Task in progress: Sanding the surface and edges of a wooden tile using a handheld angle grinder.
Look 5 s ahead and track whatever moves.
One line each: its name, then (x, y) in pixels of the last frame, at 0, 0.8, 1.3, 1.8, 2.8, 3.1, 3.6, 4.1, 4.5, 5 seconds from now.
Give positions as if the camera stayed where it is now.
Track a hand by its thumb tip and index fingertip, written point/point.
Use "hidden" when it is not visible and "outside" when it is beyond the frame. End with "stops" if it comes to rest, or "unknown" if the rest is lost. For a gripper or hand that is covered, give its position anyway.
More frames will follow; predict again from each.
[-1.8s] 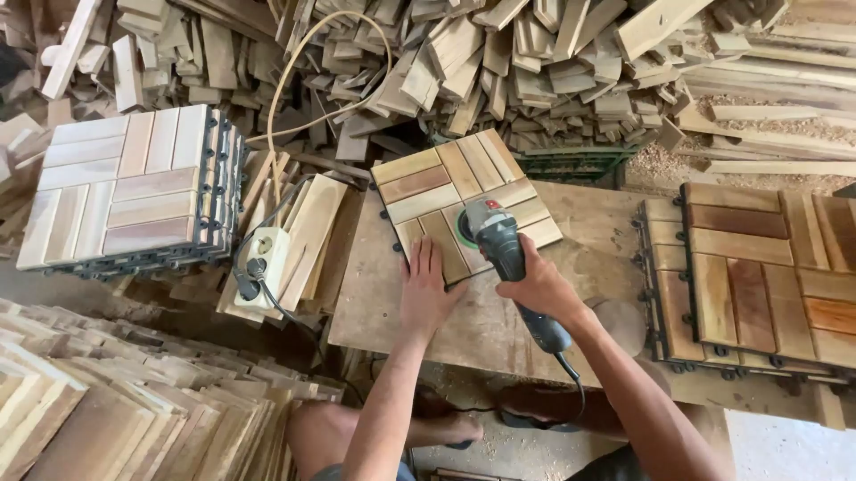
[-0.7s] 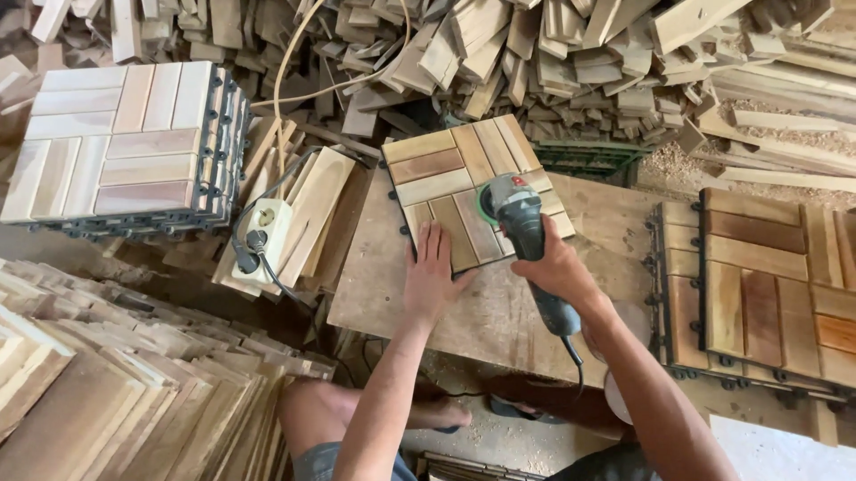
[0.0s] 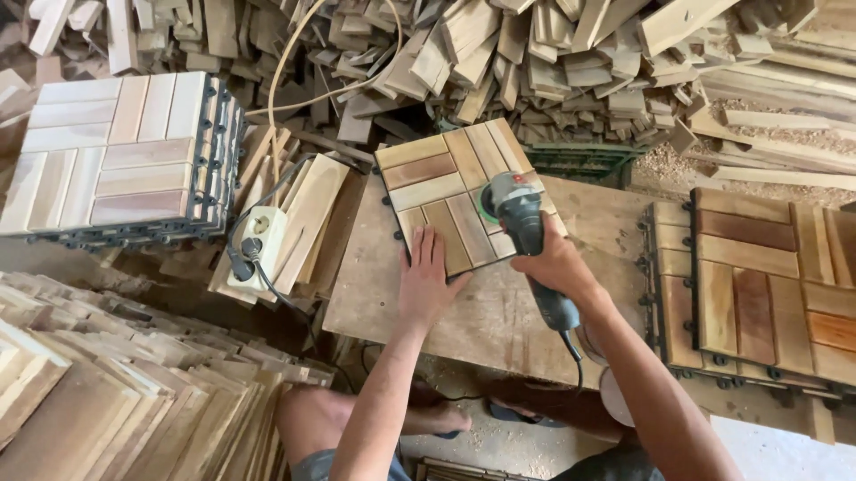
angle grinder with green sanding pad: (528, 240) (571, 220) (571, 217) (535, 232) (559, 226) (567, 223) (574, 219) (574, 225) (559, 240) (520, 247)
right hand: (505, 264)/(534, 213) (547, 237)/(585, 197) (547, 235)/(586, 195) (517, 255)/(548, 205) (532, 247)/(565, 199) (541, 242)/(577, 196) (549, 236)/(587, 195) (547, 240)/(586, 205) (534, 259)/(572, 216) (500, 270)/(529, 219)

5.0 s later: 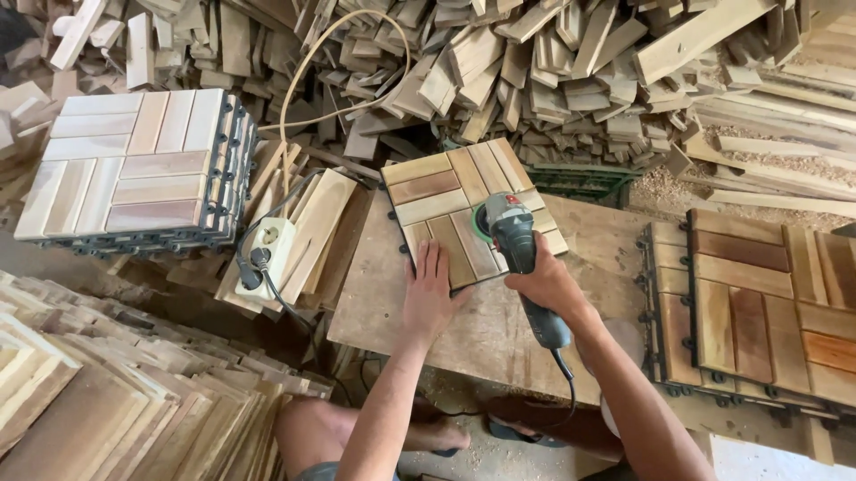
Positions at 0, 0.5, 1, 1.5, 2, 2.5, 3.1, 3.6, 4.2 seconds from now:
angle grinder with green sanding pad: (522, 261) (550, 250) (573, 252) (524, 270) (567, 262) (570, 279) (533, 296) (578, 290) (578, 297)
right hand: (503, 282)/(531, 234) (529, 268)/(561, 226) (545, 270)/(583, 233) (503, 294)/(532, 243) (544, 281)/(581, 238) (542, 298)/(582, 256) (510, 321)/(541, 266) (552, 309)/(588, 265) (548, 315)/(587, 274)

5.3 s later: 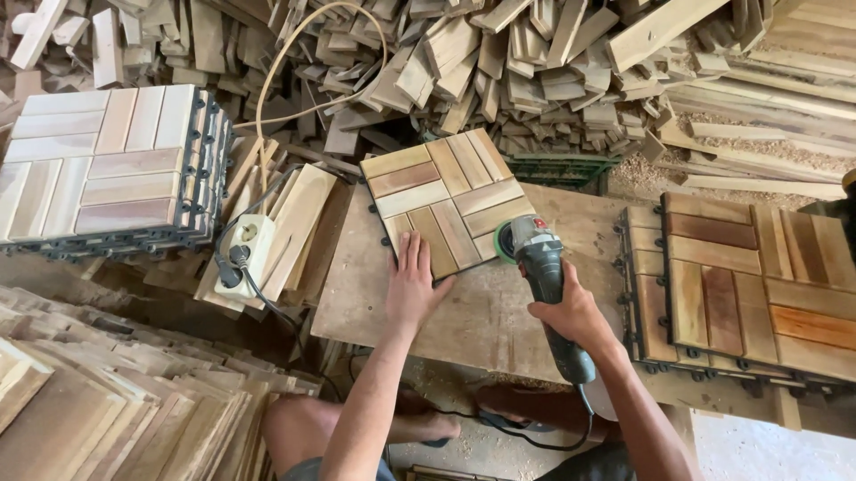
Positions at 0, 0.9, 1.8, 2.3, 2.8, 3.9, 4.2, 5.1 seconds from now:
angle grinder with green sanding pad: (547, 286) (565, 280) (540, 282) (562, 272) (544, 273) (508, 266) (528, 252) (515, 245)
right hand: (526, 310)/(558, 262) (538, 302)/(574, 256) (515, 307)/(548, 258) (538, 293)/(571, 248) (520, 298)/(554, 251) (490, 292)/(515, 239) (506, 275)/(535, 226) (501, 270)/(527, 221)

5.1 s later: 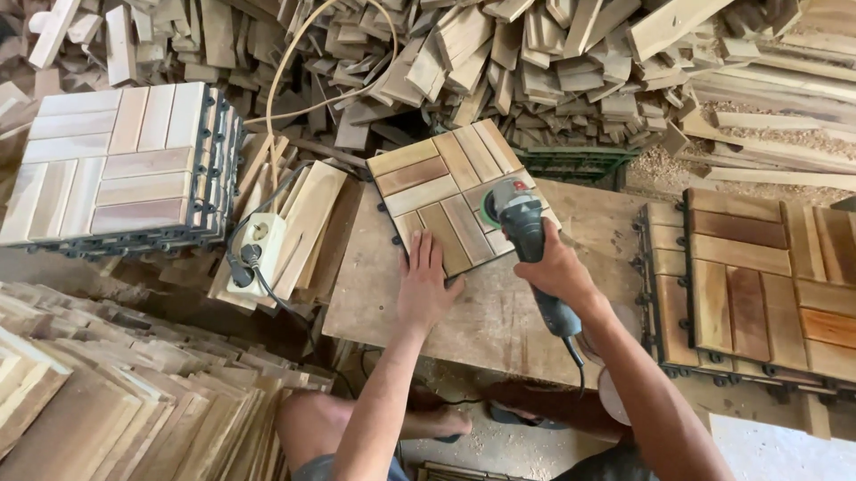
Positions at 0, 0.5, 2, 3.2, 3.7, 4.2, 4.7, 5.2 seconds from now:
angle grinder with green sanding pad: (530, 246) (546, 237) (548, 212) (564, 218) (559, 298) (540, 297) (562, 274) (579, 270)
wooden slatted deck tile: (463, 199) (463, 199) (463, 199) (463, 199) (463, 199) (463, 199) (463, 199) (463, 217)
left hand: (463, 280)/(439, 240) (464, 282)/(439, 241) (465, 284)/(440, 241) (460, 290)/(441, 243) (438, 300)/(438, 261) (414, 338)/(422, 311) (454, 314)/(439, 283) (451, 210)/(425, 187)
right hand: (514, 271)/(542, 220) (521, 256)/(554, 212) (526, 232)/(558, 189) (543, 236)/(577, 196) (532, 319)/(566, 266) (514, 321)/(545, 265) (537, 297)/(571, 248) (567, 294)/(594, 250)

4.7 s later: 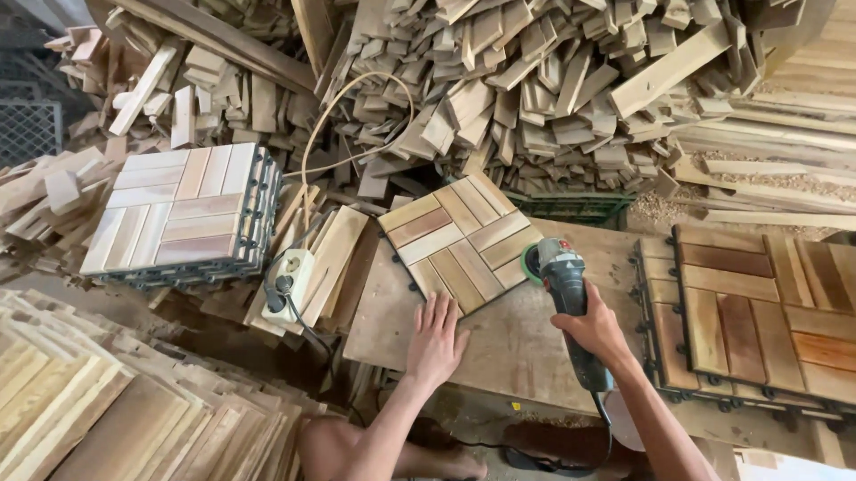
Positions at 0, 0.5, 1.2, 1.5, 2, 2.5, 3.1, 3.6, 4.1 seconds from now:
angle grinder with green sanding pad: (571, 302) (588, 300) (585, 302) (584, 347) (580, 366) (580, 363) (559, 357) (547, 361) (589, 366)
wooden slatted deck tile: (465, 242) (480, 248) (480, 249) (465, 290) (474, 274) (469, 278) (440, 268) (472, 261) (495, 262)
left hand: (468, 334)/(456, 304) (470, 240)/(447, 219) (482, 200)/(462, 187) (512, 238)/(518, 225) (482, 312)/(462, 278) (501, 366)/(469, 320) (400, 316)/(369, 284) (456, 314)/(427, 262) (468, 300)/(449, 264)
right hand: (547, 321)/(580, 279) (575, 321)/(602, 284) (571, 320)/(602, 288) (565, 370)/(599, 330) (565, 397)/(595, 350) (561, 392)/(594, 346) (544, 387)/(573, 335) (534, 390)/(565, 335) (566, 386)/(603, 343)

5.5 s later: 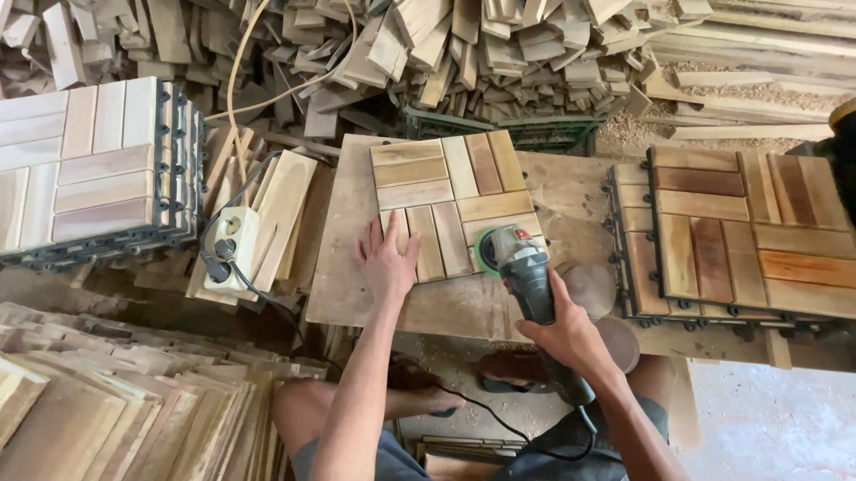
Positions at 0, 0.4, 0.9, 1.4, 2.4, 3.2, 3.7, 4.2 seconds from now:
angle grinder with green sanding pad: (535, 301) (568, 289) (538, 291) (553, 266) (557, 258) (539, 247) (512, 249) (535, 249)
right hand: (514, 326)/(547, 268) (536, 312)/(578, 262) (523, 318)/(554, 259) (534, 293)/(568, 215) (544, 278)/(555, 195) (523, 253)/(529, 190) (492, 251)/(493, 197) (514, 250)/(514, 197)

